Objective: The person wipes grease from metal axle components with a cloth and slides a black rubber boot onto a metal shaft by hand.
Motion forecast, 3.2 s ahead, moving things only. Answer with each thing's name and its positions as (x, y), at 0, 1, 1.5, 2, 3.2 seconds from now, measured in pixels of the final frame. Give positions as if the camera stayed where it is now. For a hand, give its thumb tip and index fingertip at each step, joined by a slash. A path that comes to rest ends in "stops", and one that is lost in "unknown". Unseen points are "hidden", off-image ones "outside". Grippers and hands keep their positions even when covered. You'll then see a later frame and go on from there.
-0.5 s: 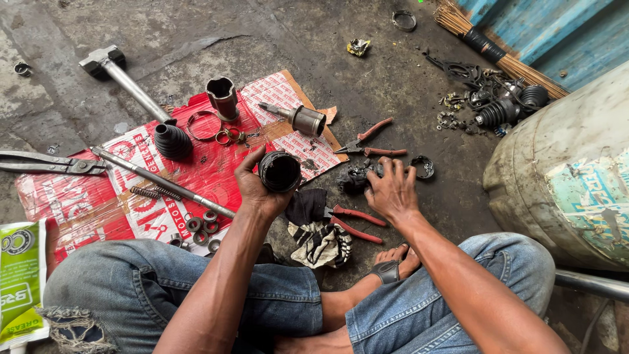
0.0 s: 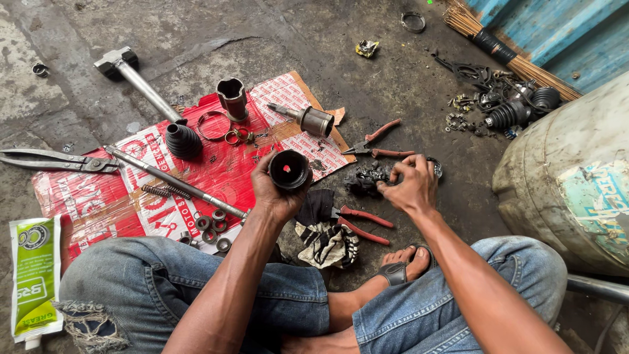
black ribbed rubber boot: (289, 169) (309, 179) (302, 179) (300, 176) (302, 160)
left hand: (274, 151)/(289, 152) (297, 158)/(315, 160) (293, 155)/(306, 156) (289, 156)/(298, 157) (291, 165)/(283, 130)
right hand: (380, 188)/(395, 183) (323, 176)/(322, 175) (315, 168)/(315, 163) (320, 182)/(322, 186) (301, 199)/(282, 170)

